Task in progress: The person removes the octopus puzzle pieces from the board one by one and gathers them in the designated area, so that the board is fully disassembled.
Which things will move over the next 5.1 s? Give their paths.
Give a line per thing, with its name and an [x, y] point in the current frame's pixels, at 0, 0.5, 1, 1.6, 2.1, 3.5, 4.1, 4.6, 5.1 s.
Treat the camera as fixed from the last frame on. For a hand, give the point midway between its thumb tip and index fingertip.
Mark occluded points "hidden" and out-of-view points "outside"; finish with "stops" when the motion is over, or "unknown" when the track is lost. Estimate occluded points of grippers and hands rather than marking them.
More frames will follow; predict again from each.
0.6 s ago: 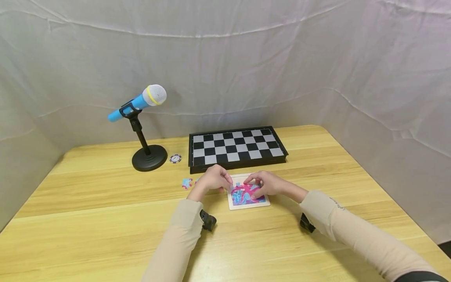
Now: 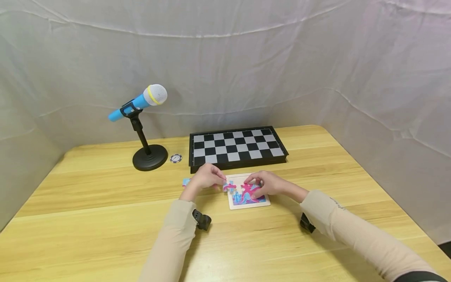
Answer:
blue and pink jigsaw piece: [230, 186] [219, 186] [204, 186] [190, 191] stops
left hand: [226, 182] [216, 180] [201, 181] [187, 186] [185, 189] [204, 180] [226, 180] [241, 181] [244, 184]

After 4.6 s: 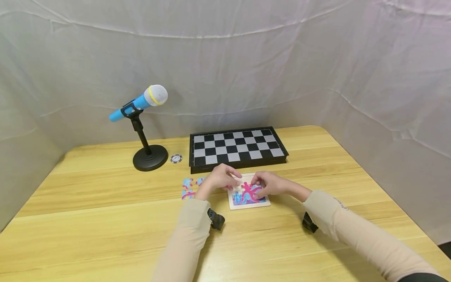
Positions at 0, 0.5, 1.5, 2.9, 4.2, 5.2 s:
mostly pink jigsaw piece: [247, 189] [247, 189] [247, 189] [249, 185] [233, 185] [208, 189]
left hand: [241, 181] [245, 184] [246, 187] [249, 181] [233, 180] [208, 183]

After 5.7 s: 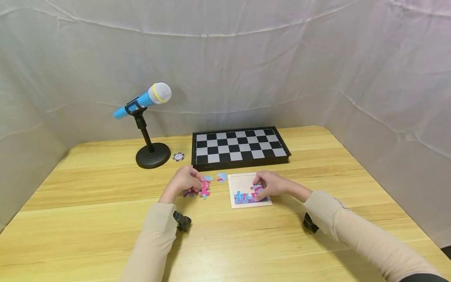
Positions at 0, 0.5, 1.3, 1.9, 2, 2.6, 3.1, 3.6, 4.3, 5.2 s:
left hand: [204, 185] [203, 186] [207, 181] [224, 181] [228, 181] [248, 182] [253, 185] [254, 187] [255, 186] [257, 183]
right hand: [257, 192] [257, 192] [258, 192] [261, 191] [263, 191] [264, 186] [264, 186] [266, 192] stops

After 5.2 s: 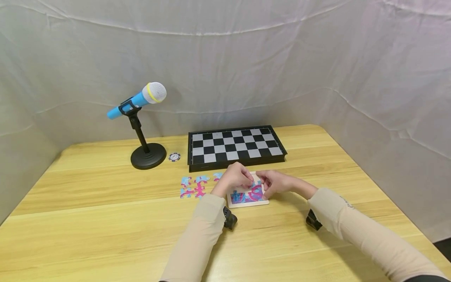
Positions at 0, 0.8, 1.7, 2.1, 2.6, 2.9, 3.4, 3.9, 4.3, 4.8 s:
blue jigsaw piece with pink curve: [255, 186] [251, 183] [229, 182] [221, 182] [215, 187] [216, 189] stops
left hand: [254, 182] [249, 179] [228, 177] [220, 178] [214, 183] [213, 185] [213, 186] [215, 185] [225, 186] [235, 188]

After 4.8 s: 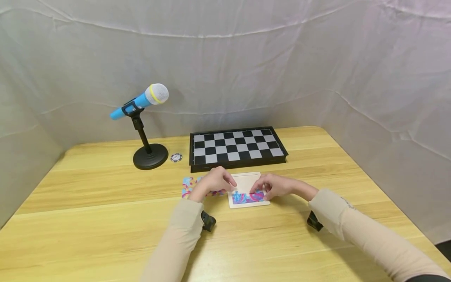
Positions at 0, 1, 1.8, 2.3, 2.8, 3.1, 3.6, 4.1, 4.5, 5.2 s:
blue and purple corner jigsaw piece: [237, 198] [238, 198] [238, 197] [238, 197] [238, 197] [234, 197] [222, 197] [208, 196] [199, 199] [187, 205]
left hand: [236, 188] [237, 193] [237, 190] [240, 191] [241, 190] [236, 189] [225, 189] [211, 189] [201, 191] [190, 197]

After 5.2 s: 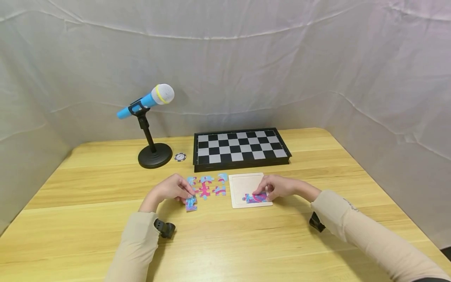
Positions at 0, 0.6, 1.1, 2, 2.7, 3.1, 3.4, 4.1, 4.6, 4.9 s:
left hand: [194, 196] [191, 198] [192, 193] [215, 188] [239, 187] [246, 190] [247, 192] stops

